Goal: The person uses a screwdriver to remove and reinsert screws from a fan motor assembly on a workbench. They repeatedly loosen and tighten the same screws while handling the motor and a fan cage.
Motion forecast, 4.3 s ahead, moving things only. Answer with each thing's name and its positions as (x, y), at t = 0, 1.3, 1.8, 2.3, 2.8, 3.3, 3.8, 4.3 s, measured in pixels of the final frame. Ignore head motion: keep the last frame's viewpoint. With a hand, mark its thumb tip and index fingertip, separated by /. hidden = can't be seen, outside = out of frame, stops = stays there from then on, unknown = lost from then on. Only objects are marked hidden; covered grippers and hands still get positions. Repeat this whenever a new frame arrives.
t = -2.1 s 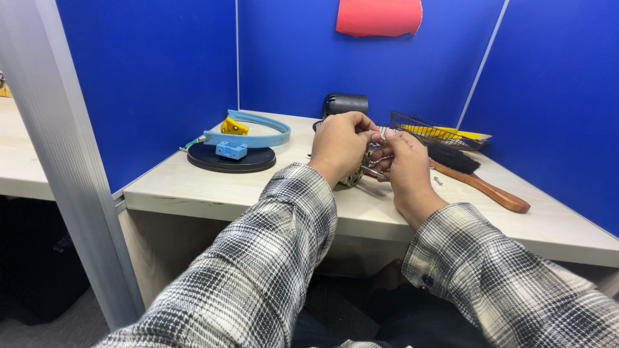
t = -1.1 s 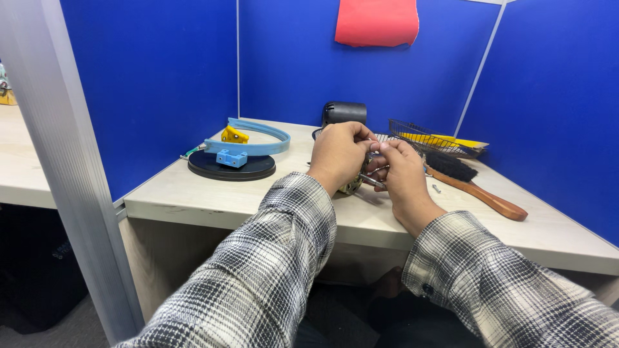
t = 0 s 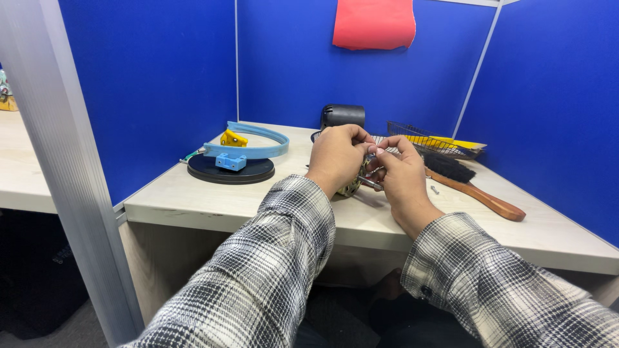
metal fan motor: (354, 180) (339, 166) (327, 160) stops
red and black screwdriver: hidden (379, 182) (388, 161) (390, 166) stops
left hand: (372, 144)/(368, 147) (351, 187)/(323, 150) (339, 178)/(311, 141) (341, 165)/(319, 139) stops
right hand: (380, 150)/(379, 148) (374, 187)/(379, 168) (410, 164)/(406, 170) (421, 164)/(408, 178) (421, 164)/(405, 181) stops

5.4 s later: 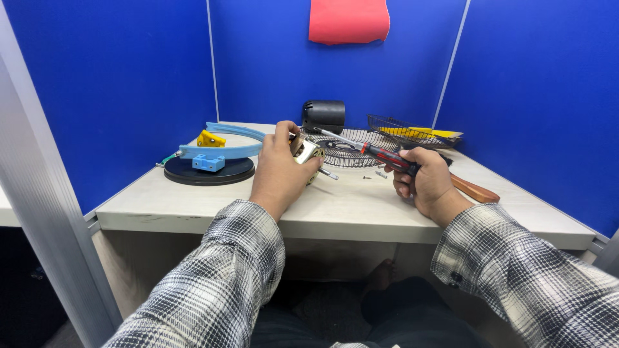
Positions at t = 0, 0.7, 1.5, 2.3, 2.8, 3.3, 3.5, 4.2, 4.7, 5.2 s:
red and black screwdriver: (375, 152) (372, 157) (372, 158) (371, 157) (371, 157) (372, 159) (369, 158) (371, 167) (365, 166) (369, 164)
right hand: (407, 150)/(393, 168) (405, 152)/(388, 171) (403, 151)/(385, 171) (404, 153)/(387, 170) (405, 153)/(387, 172) (398, 151)/(380, 169) (387, 151)/(371, 171) (378, 160)/(371, 187) (370, 160)/(366, 179) (379, 144)/(366, 182)

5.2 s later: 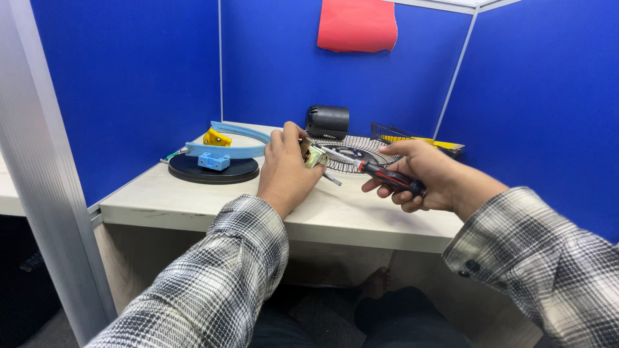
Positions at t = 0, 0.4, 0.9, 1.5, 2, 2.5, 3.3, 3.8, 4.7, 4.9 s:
red and black screwdriver: (372, 170) (374, 168) (373, 168) (373, 158) (372, 157) (370, 163) stops
right hand: (383, 152)/(368, 188) (380, 158)/(375, 181) (390, 153)/(384, 172) (399, 153)/(408, 144) (393, 156)/(408, 151) (400, 149)/(396, 167) (398, 167)/(406, 165) (394, 144)/(393, 164) (392, 167)/(400, 163) (395, 154)/(397, 169)

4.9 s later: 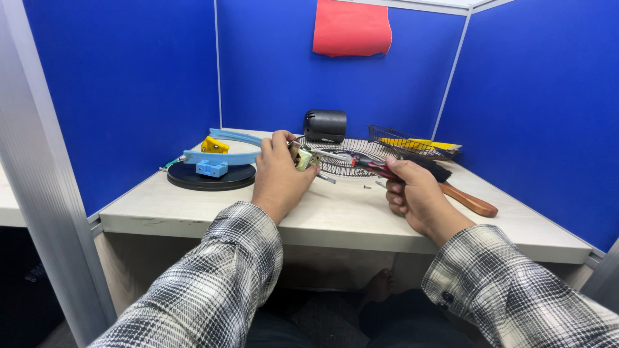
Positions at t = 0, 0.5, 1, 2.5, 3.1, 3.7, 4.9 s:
red and black screwdriver: (366, 164) (365, 165) (362, 165) (361, 169) (360, 177) (356, 184) (364, 177)
right hand: (391, 157)/(394, 171) (389, 162)/(392, 164) (393, 151)/(379, 163) (383, 167)/(383, 163) (378, 175)/(377, 173) (364, 179)/(356, 197) (378, 172)/(376, 172)

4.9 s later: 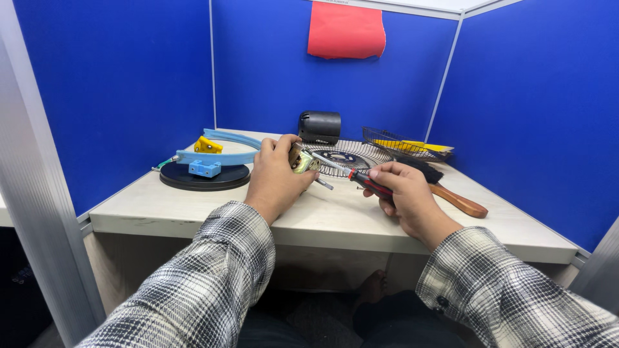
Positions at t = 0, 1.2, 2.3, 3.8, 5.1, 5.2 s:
metal fan motor: (304, 161) (306, 162) (309, 163) (328, 178) (318, 174) (319, 175)
red and black screwdriver: (360, 179) (361, 179) (360, 178) (345, 192) stops
left hand: (318, 176)/(299, 141) (320, 178)/(298, 139) (324, 177)/(302, 145) (328, 163)/(321, 141) (318, 148)/(316, 147) (319, 148)/(316, 147)
right hand: (374, 174)/(372, 174) (368, 185)/(373, 176) (362, 190)/(372, 183) (340, 155)/(340, 158) (336, 158)/(335, 161) (336, 155)/(334, 158)

